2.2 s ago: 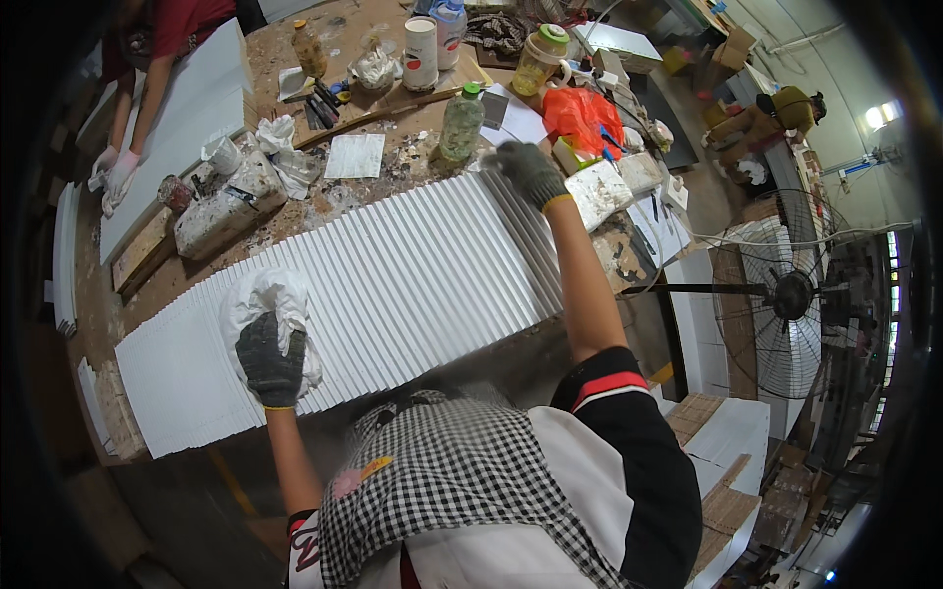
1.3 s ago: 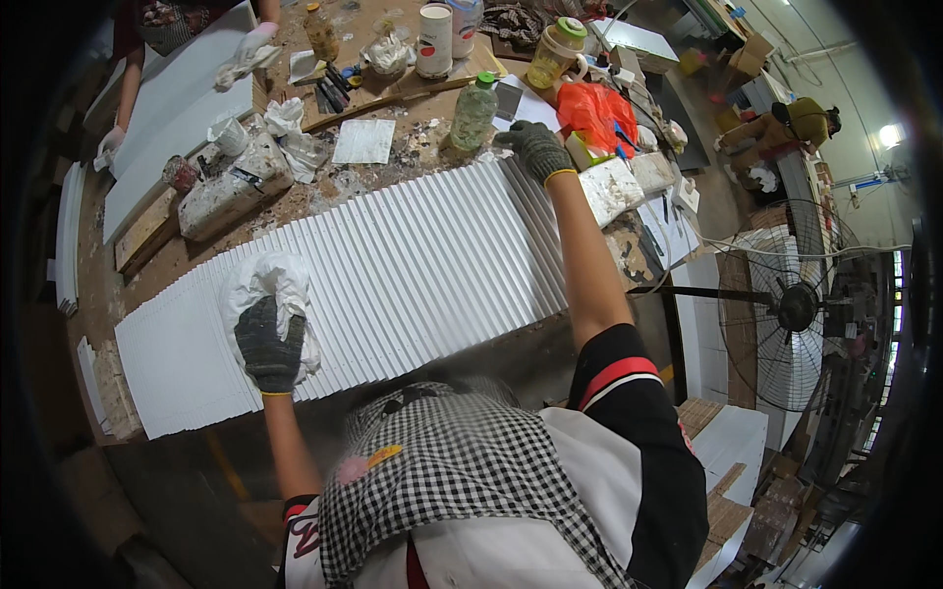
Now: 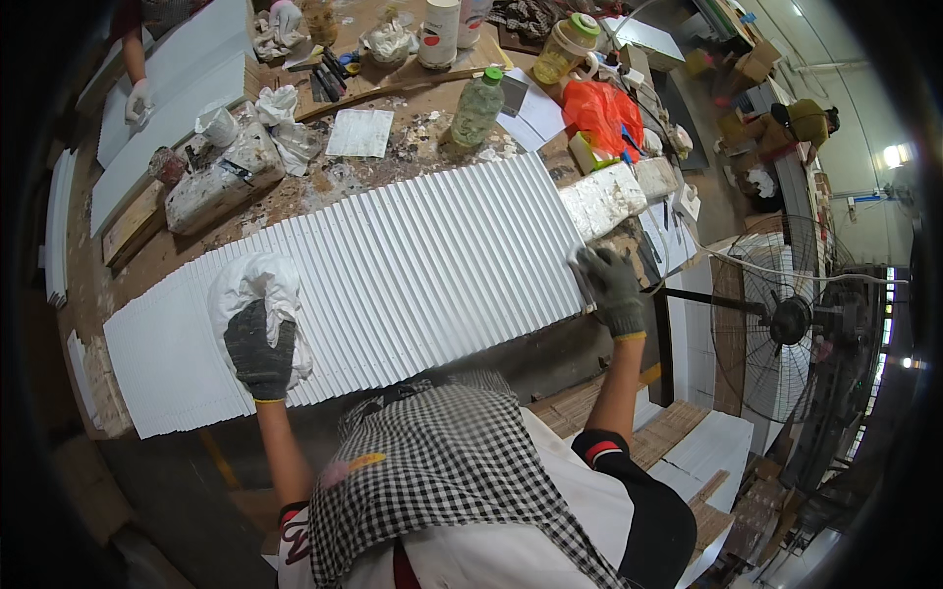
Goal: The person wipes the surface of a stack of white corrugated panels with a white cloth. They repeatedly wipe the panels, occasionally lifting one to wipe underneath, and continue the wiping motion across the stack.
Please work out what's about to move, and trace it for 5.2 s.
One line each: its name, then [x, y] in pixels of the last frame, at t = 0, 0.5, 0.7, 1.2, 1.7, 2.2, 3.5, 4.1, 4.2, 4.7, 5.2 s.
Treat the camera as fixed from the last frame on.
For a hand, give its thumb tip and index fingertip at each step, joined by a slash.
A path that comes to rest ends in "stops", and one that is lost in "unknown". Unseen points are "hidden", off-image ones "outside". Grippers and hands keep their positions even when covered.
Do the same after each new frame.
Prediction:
small folded sandpaper piece: [578, 268] [529, 154] [585, 251] [605, 308] [547, 180] [560, 233] [574, 336] [461, 147] [459, 148] [518, 281] [468, 182]
right hand: [585, 269]/[583, 248] [529, 157]/[539, 155] [592, 263]/[582, 248] [612, 323]/[608, 299] [546, 188]/[547, 177] [560, 241]/[556, 231] [577, 339]/[573, 322] [469, 153]/[459, 146] [466, 158]/[461, 151] [535, 282]/[521, 270] [477, 191]/[471, 180]

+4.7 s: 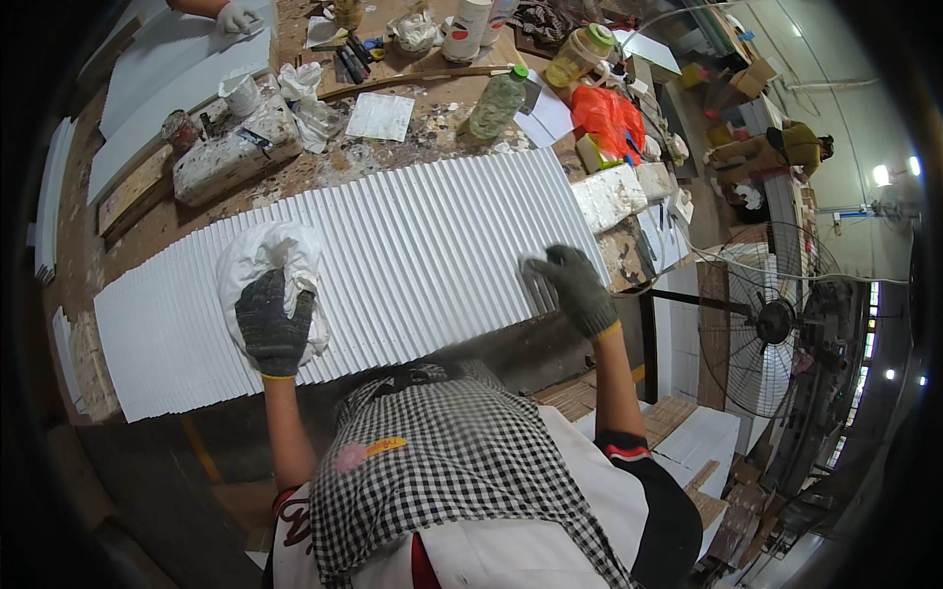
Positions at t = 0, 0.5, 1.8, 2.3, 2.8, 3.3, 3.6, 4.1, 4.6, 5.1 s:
crumpled white cloth: [273, 271] [273, 273] [272, 275] [271, 274] [275, 272] [276, 269] [277, 271] [228, 293] [199, 306] [195, 309]
small folded sandpaper piece: [530, 267] [485, 171] [523, 288] [434, 145] [523, 327] [490, 330] [497, 354] [486, 354] [376, 170] [372, 128]
left hand: [305, 294]/[279, 273] [305, 293]/[278, 271] [306, 292]/[278, 272] [307, 289]/[279, 271] [302, 289]/[277, 270] [300, 287]/[276, 267] [302, 283]/[279, 271] [239, 291]/[224, 290] [219, 299]/[200, 297] [215, 307]/[202, 303]
right hand: [547, 268]/[533, 256] [494, 180]/[488, 170] [540, 290]/[527, 284] [444, 152]/[434, 141] [534, 335]/[520, 319] [505, 352]/[497, 327] [509, 365]/[492, 345] [503, 367]/[484, 354] [395, 172]/[376, 169] [367, 126]/[371, 111]

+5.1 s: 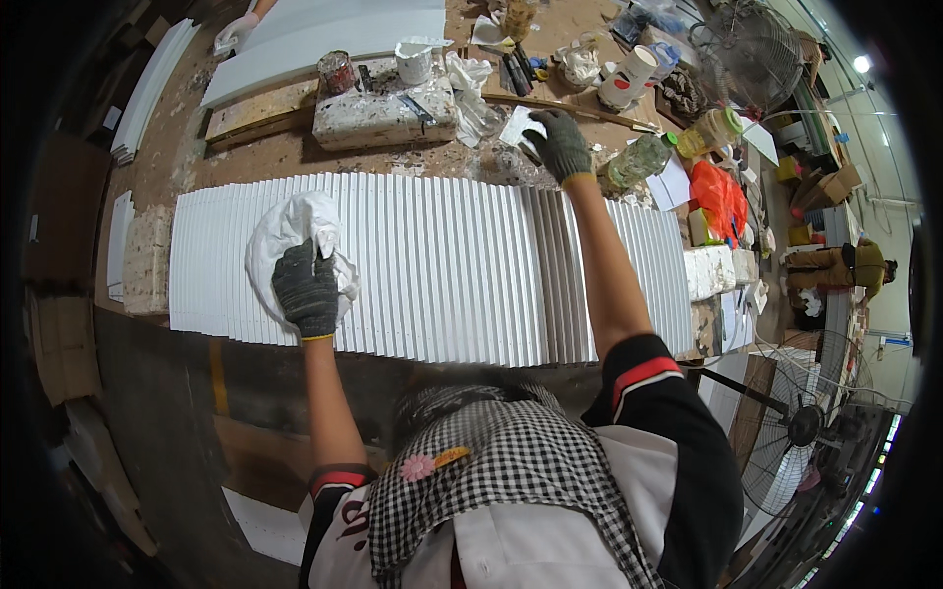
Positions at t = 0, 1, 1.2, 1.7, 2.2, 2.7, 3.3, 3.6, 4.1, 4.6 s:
crumpled white cloth: [301, 247] [552, 235] [558, 234] [571, 290] [569, 330] [574, 255] [604, 356] [544, 227] [592, 298] [589, 372]
left hand: [324, 253]/[309, 244] [427, 295]/[422, 282] stops
right hand: [525, 139]/[532, 126] [532, 183]/[538, 172] [535, 188]/[546, 181] [542, 256]/[554, 250] [567, 292]/[560, 269] [531, 256]/[537, 231] [561, 331]/[568, 315] [503, 266]/[505, 226] [565, 273]/[571, 277] [561, 362]/[564, 351]

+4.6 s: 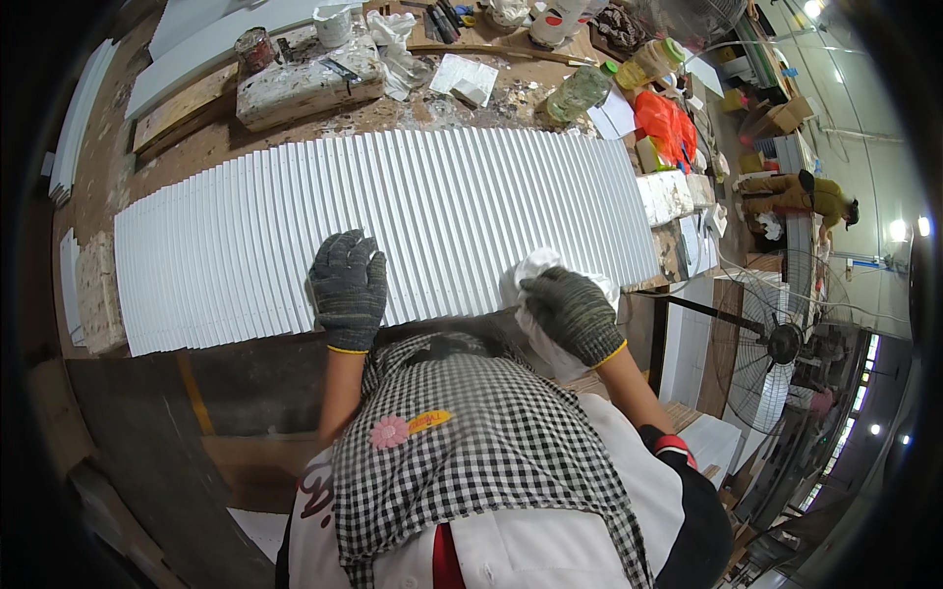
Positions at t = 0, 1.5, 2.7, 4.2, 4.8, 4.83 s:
crumpled white cloth: [557, 309] [517, 167] [519, 156] [528, 184] [532, 242] [541, 240]
right hand: [526, 303]/[527, 292] [493, 125]/[498, 121] [490, 133]/[497, 129] [521, 149]/[527, 148] [553, 248]/[560, 227] [544, 236]/[554, 211]

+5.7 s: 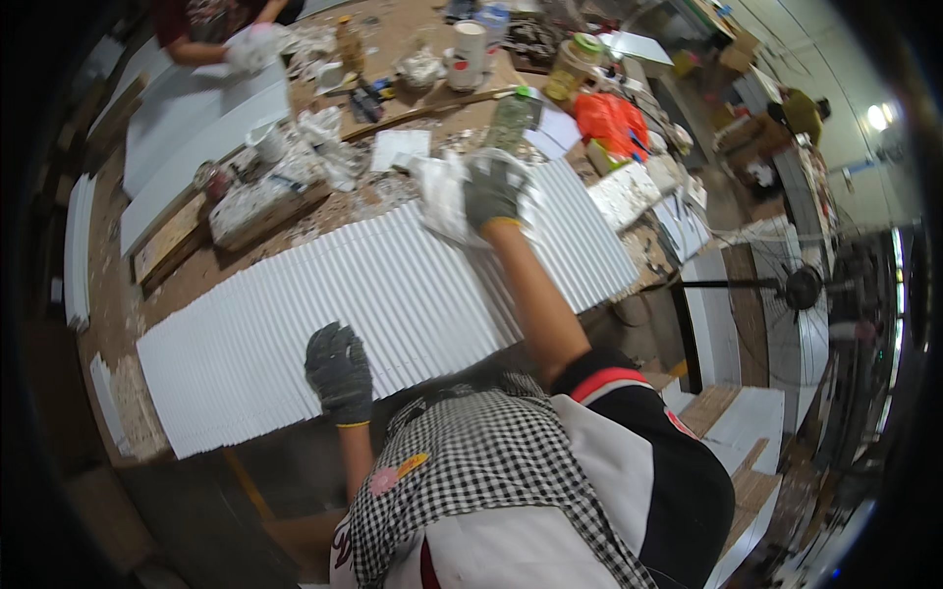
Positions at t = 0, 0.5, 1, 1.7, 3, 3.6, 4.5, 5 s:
crumpled white cloth: [469, 196] [541, 272] [590, 296] [563, 232] [619, 283] [555, 170] [610, 267] [510, 317]
left hand: [353, 341]/[346, 333] [346, 340]/[340, 331] [348, 341]/[341, 332] [350, 340]/[345, 334] [347, 342]/[340, 335] [345, 343]/[341, 336] [346, 340]/[338, 328] [264, 414]/[238, 418]
right hand: [464, 188]/[469, 172] [551, 273]/[553, 252] [562, 290]/[580, 264] [547, 213]/[562, 200] [615, 266]/[621, 263] [543, 143]/[548, 145] [592, 272]/[608, 253] [519, 357]/[514, 320]

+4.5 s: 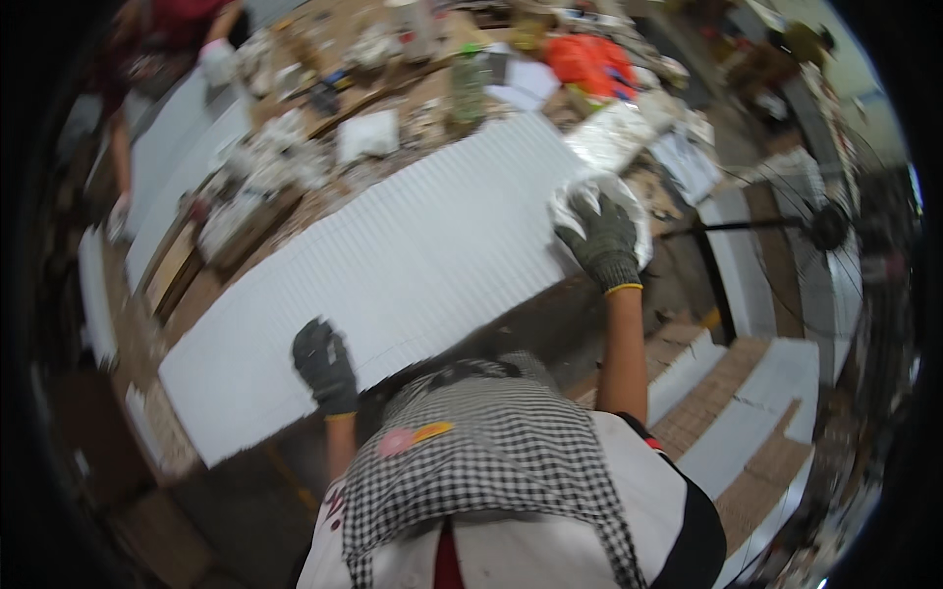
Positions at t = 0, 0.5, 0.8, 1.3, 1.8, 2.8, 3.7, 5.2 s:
crumpled white cloth: [600, 221] [480, 293] [409, 262] [297, 282] [354, 399] [320, 387] [264, 388] [189, 362]
left hand: [333, 336]/[323, 325] [276, 415]/[252, 422] [278, 407]/[254, 415] [281, 405]/[255, 410] [322, 467]/[307, 466] [213, 421]/[198, 417] [218, 439]/[202, 438] [218, 437]/[205, 437]
right hand: [580, 229]/[596, 205] [495, 335]/[485, 296] [378, 271]/[377, 247] [291, 265]/[294, 232] [352, 378]/[338, 354] [320, 409]/[312, 379] [267, 409]/[251, 381] [194, 388]/[182, 367]

